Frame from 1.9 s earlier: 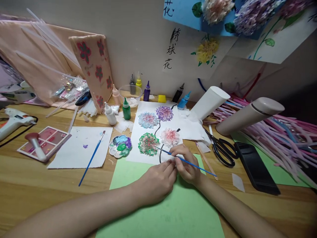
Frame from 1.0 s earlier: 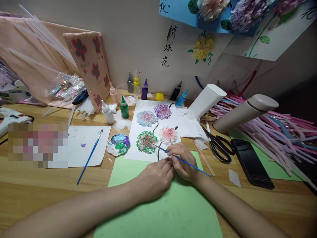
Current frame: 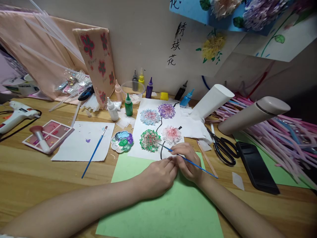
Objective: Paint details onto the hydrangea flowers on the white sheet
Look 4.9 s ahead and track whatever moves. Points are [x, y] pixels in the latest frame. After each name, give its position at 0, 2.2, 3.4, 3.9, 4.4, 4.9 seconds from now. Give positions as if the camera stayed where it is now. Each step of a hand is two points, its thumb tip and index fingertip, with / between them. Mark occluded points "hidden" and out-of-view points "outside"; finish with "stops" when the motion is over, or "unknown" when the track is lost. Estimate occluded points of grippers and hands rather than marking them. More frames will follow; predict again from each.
thin blue paintbrush: [188, 161] [143, 141] [186, 158] [188, 157] [185, 155] [190, 159]
left hand: [173, 176]/[176, 169] [170, 178]/[171, 177] [173, 176]/[175, 171] stops
right hand: [177, 156]/[171, 155] [133, 140]/[128, 143] [175, 153]/[169, 152] [176, 152]/[171, 153] [175, 152]/[171, 152] [179, 153]/[174, 154]

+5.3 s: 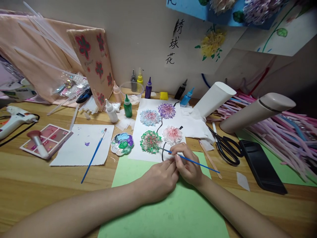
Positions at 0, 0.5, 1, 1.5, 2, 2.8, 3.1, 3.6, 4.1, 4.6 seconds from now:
thin blue paintbrush: [189, 159] [192, 162] [142, 146] [132, 144] [168, 145] [193, 155] [192, 153] stops
left hand: [176, 178]/[177, 172] [176, 178]/[179, 170] [174, 179]/[182, 172] [177, 183]/[185, 173] [175, 181]/[177, 179] [175, 176]/[181, 166] stops
right hand: [177, 156]/[172, 156] [180, 156]/[175, 157] [132, 146]/[127, 150] [124, 146]/[122, 151] [155, 141]/[149, 143] [181, 151]/[177, 151] stops

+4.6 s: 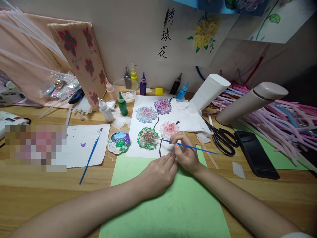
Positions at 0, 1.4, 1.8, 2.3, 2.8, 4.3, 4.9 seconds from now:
thin blue paintbrush: [187, 146] [189, 146] [196, 152] [135, 139] [145, 137] [189, 153] [189, 154]
left hand: [173, 172]/[178, 163] [173, 171]/[178, 161] [174, 172]/[178, 161] [173, 174]/[178, 169] [173, 174]/[175, 172] [173, 171]/[177, 165] [173, 171]/[177, 164]
right hand: [176, 144]/[174, 146] [177, 145]/[175, 147] [181, 147]/[178, 150] [124, 143]/[121, 145] [132, 140]/[128, 142] [175, 149]/[170, 150] [175, 149]/[170, 150]

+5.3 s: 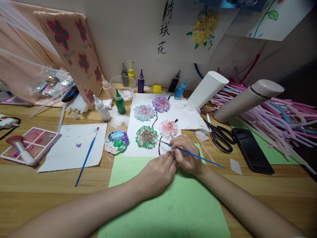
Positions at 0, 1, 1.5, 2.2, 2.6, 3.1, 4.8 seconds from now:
thin blue paintbrush: [191, 153] [189, 152] [188, 150] [190, 151] [186, 151] [185, 148] [127, 138]
right hand: [175, 148]/[172, 150] [176, 147]/[171, 148] [174, 147]/[170, 148] [175, 146]/[170, 147] [174, 147]/[168, 148] [173, 146]/[169, 147] [119, 140]/[118, 147]

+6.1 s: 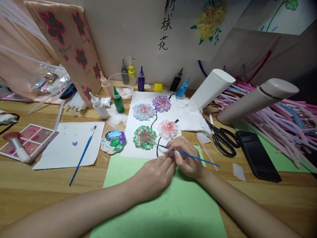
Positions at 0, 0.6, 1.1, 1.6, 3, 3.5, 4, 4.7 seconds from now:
thin blue paintbrush: [188, 155] [192, 156] [186, 155] [186, 155] [191, 155] [127, 139] [147, 136] [187, 148]
left hand: [170, 173]/[177, 161] [170, 173]/[178, 161] [169, 173]/[175, 165] [170, 174]/[176, 164] [170, 174]/[176, 163] [169, 177]/[174, 172] [171, 173]/[173, 167] [170, 170]/[174, 161]
right hand: [177, 151]/[171, 152] [178, 151]/[172, 153] [174, 151]/[167, 152] [174, 152]/[167, 153] [179, 151]/[171, 151] [117, 142]/[115, 146] [133, 134]/[128, 138] [178, 144]/[172, 146]

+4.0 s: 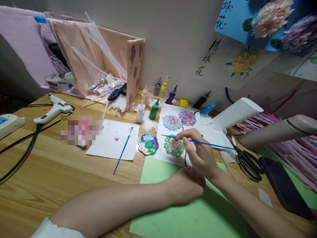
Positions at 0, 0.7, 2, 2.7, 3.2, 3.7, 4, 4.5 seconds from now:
thin blue paintbrush: [197, 141] [223, 161] [227, 162] [225, 164] [231, 165] [182, 147] [174, 142] [197, 141]
left hand: [201, 182]/[202, 178] [202, 179]/[205, 172] [200, 180]/[205, 171] [201, 180]/[207, 171] [201, 181]/[207, 172] [200, 182]/[203, 178] [200, 182]/[203, 179] [200, 182]/[199, 179]
right hand: [183, 138]/[176, 141] [212, 156]/[206, 157] [214, 156]/[209, 156] [213, 158]/[207, 158] [218, 160]/[211, 159] [173, 147]/[167, 148] [162, 143]/[158, 146] [190, 140]/[183, 141]

